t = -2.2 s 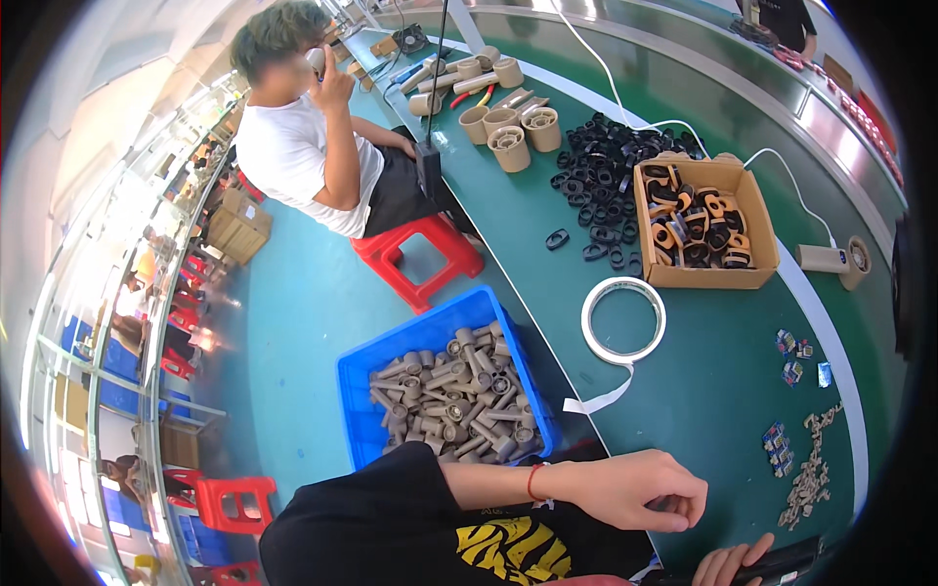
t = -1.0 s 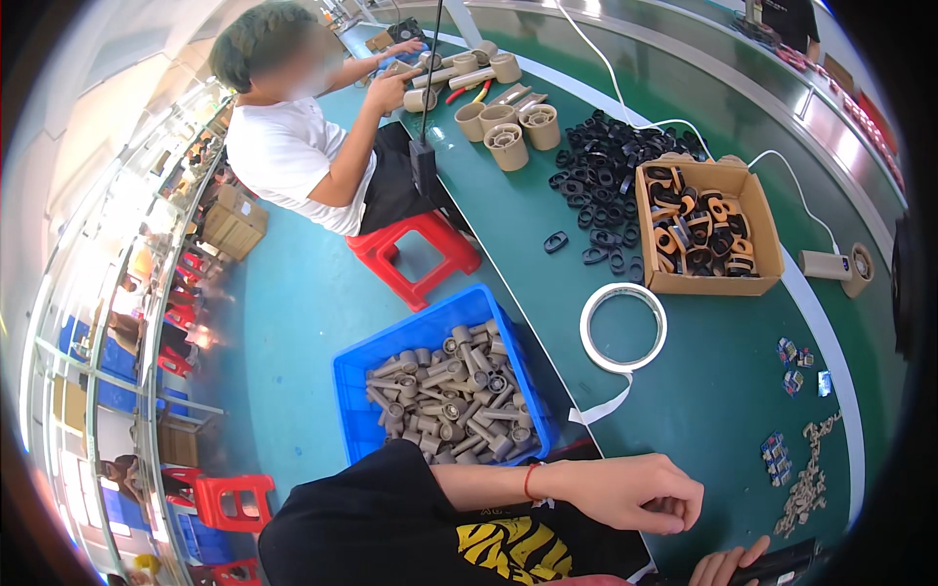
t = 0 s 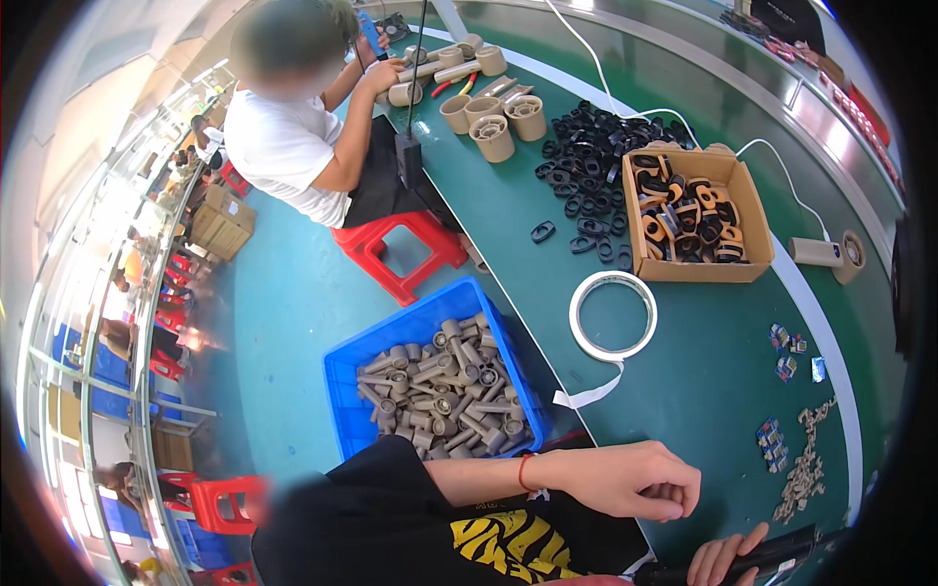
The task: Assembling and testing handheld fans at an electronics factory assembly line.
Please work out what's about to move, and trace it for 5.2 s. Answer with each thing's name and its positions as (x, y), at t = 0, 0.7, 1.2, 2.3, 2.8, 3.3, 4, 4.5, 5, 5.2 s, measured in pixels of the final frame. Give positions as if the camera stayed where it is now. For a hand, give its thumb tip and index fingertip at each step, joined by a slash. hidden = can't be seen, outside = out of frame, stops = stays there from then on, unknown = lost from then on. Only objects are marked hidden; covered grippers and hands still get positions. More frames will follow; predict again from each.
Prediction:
left hand: (675, 512)/(673, 510) (675, 510)/(673, 509) (675, 510)/(674, 511) (678, 506)/(674, 507) (677, 508)/(675, 507) (680, 508)/(678, 508) (524, 250)/(521, 206) (683, 474)/(693, 472) (681, 480)/(687, 478) (682, 481)/(689, 479)

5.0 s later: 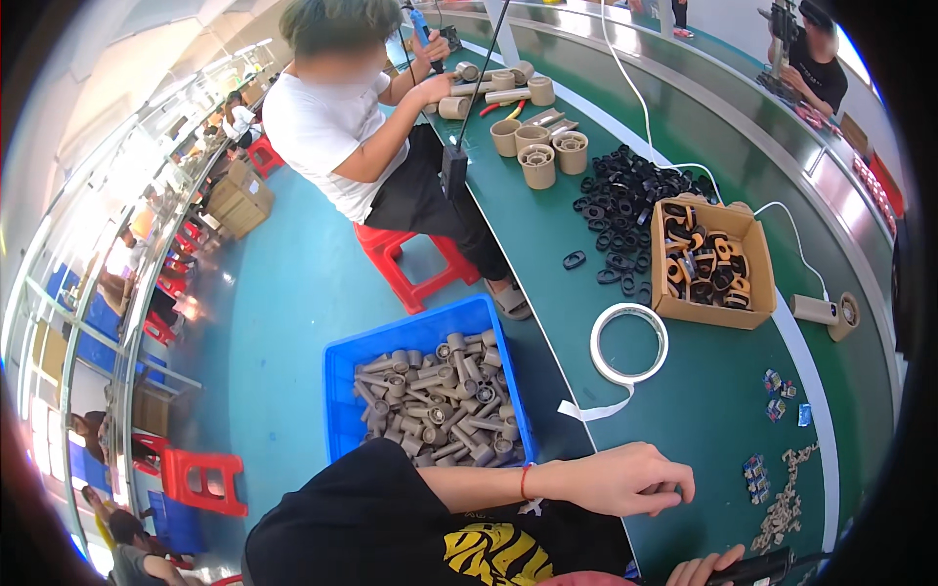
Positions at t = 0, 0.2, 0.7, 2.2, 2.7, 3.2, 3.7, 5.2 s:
left hand: (673, 500)/(678, 499) (674, 500)/(680, 500) (542, 238)/(555, 238) (475, 187)/(480, 190) (673, 494)/(658, 495) (584, 250)/(581, 229) (656, 504)/(658, 496) (662, 492)/(658, 504)

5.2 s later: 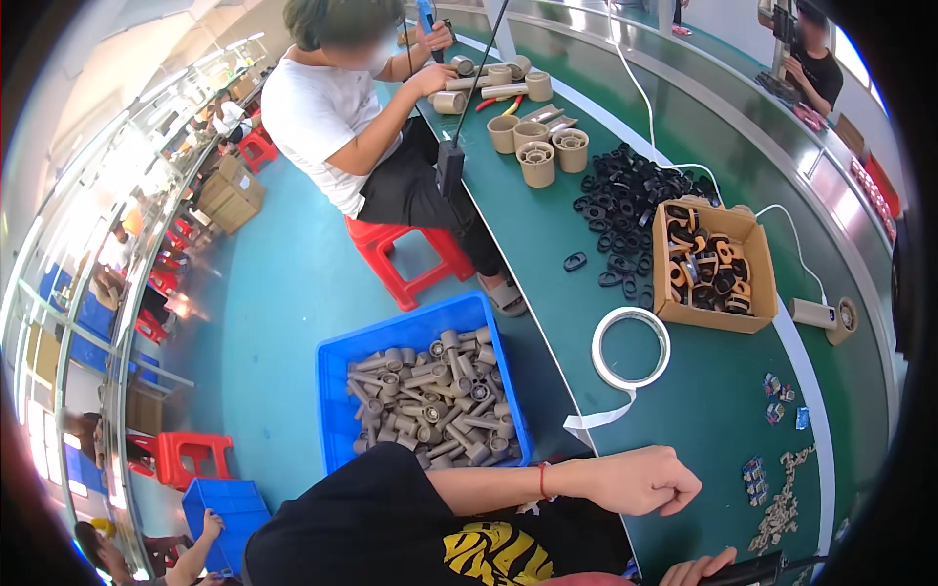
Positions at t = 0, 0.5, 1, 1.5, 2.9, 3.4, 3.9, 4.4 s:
black electric screwdriver: (740, 573) outside outside hidden hidden hidden hidden hidden
white charging cable: (774, 207) (774, 207) (774, 207) (774, 207) (774, 207) (774, 207) (774, 205) (816, 195)
left hand: (661, 498)/(657, 510) (657, 501)/(656, 512) (659, 489)/(670, 500) (685, 499)/(693, 507) (567, 508)/(573, 506) (816, 323)/(813, 295) (805, 334)/(804, 303) (812, 330)/(810, 306)

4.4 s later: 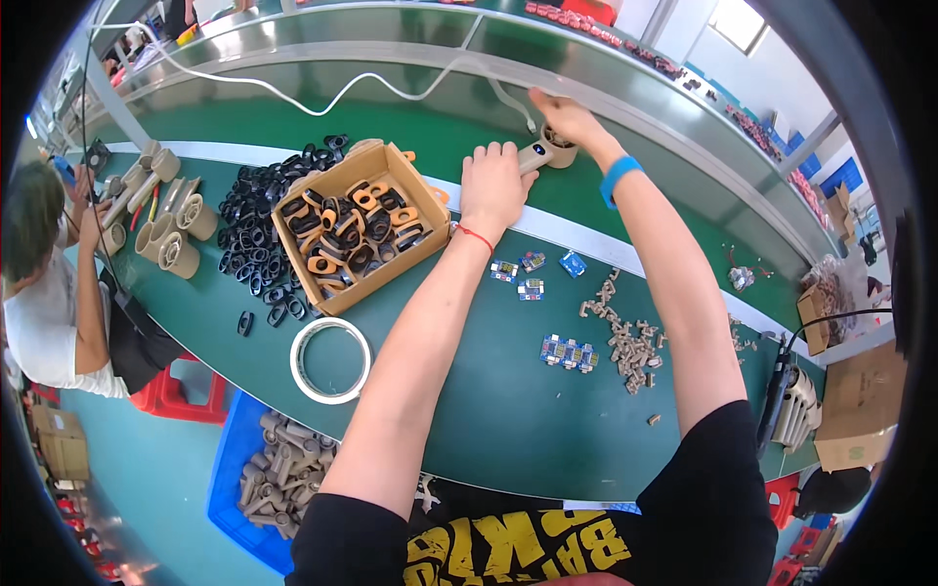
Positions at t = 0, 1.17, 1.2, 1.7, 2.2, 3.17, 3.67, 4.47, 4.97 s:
beige handheld fan: (536, 152) (666, 354) (664, 357) (643, 355) (617, 336) (633, 348) (634, 348) (657, 371) (652, 361)
white charging cable: (454, 62) (408, 94) stops
left hand: (526, 175)/(507, 158) (492, 427)/(486, 372) (493, 428)/(487, 374) (511, 408)/(503, 367) (510, 411)/(502, 367) (523, 409)/(516, 374) unknown
right hand: (528, 96)/(547, 110) (657, 385)/(629, 318) (655, 388)/(625, 321) (631, 384)/(598, 334) (641, 330)/(578, 322) (653, 339)/(593, 328) (653, 344)/(596, 327) (674, 392)/(617, 352) (673, 363)/(614, 337)

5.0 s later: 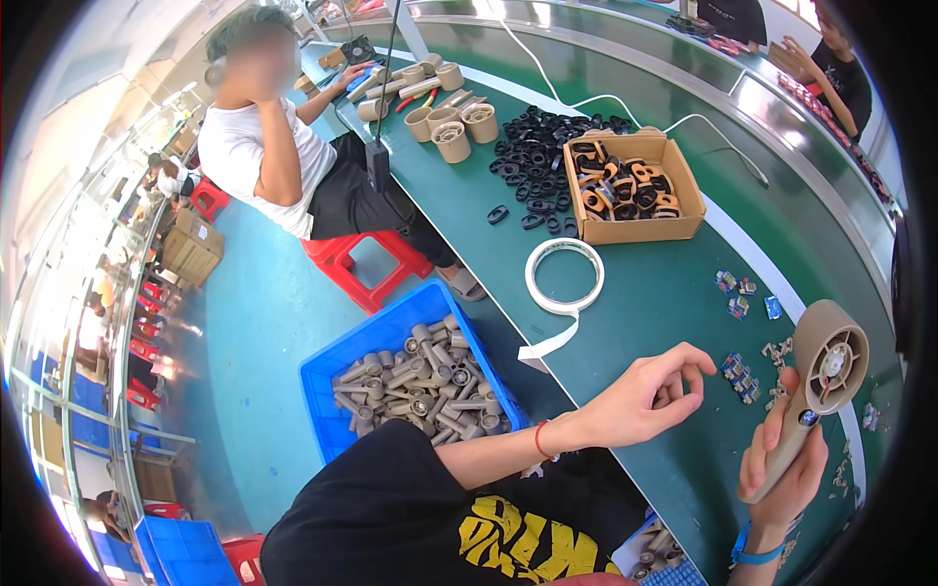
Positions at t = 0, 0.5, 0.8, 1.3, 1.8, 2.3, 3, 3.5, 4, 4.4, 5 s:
beige handheld fan: (805, 406) hidden (818, 453) (703, 410) (398, 213) (216, 120) (304, 132) (624, 386) (629, 430) (628, 435) (633, 446)
left hand: (693, 400)/(707, 372) (696, 400)/(709, 374) (696, 397)/(707, 380) (683, 432)/(710, 395) (347, 206)/(417, 184) (194, 116)/(229, 111) (278, 113)/(324, 129) (627, 374)/(640, 410) (637, 425)/(649, 454) (636, 435)/(649, 465) (639, 444)/(640, 481)
right hand: (818, 413)/(788, 370) (844, 492)/(830, 451) (826, 500)/(786, 501) (731, 423)/(683, 408) (594, 506)/(589, 484) (607, 486)/(600, 476) (622, 487)/(612, 480) (651, 478)/(646, 462) (680, 468)/(678, 447) (678, 467)/(675, 448) (682, 468)/(681, 452)

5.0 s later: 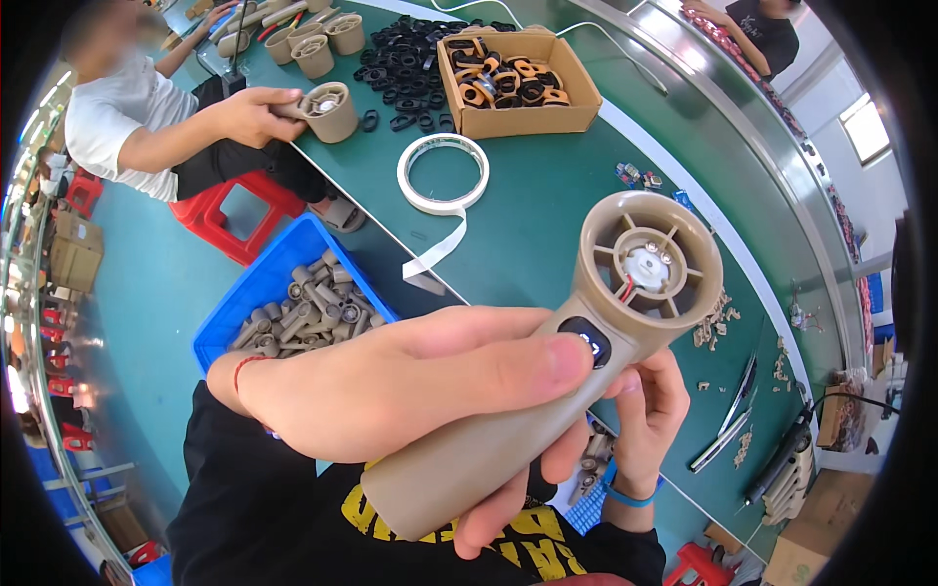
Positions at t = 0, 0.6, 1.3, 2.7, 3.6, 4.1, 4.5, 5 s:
black electric screwdriver: (780, 459) (780, 459) hidden hidden (781, 451) (807, 438) (732, 309) (614, 271)
beige handheld fan: (575, 349) (436, 325) (202, 134) (192, 91) (461, 243) (538, 290) (542, 287) (548, 291)
left hand: (593, 341)/(588, 392) (432, 340)/(450, 339) (219, 132)/(211, 107) (189, 75)/(191, 66) (481, 273)/(490, 186) (541, 314)/(570, 249) (548, 313)/(581, 247) (554, 308)/(573, 256)
right hand: (623, 370)/(617, 352) (459, 360)/(522, 234) (543, 269)/(543, 242) (533, 270)/(537, 247) (790, 446)/(807, 463) (805, 438)/(803, 439) (836, 304)/(821, 299) (721, 200)/(723, 160)

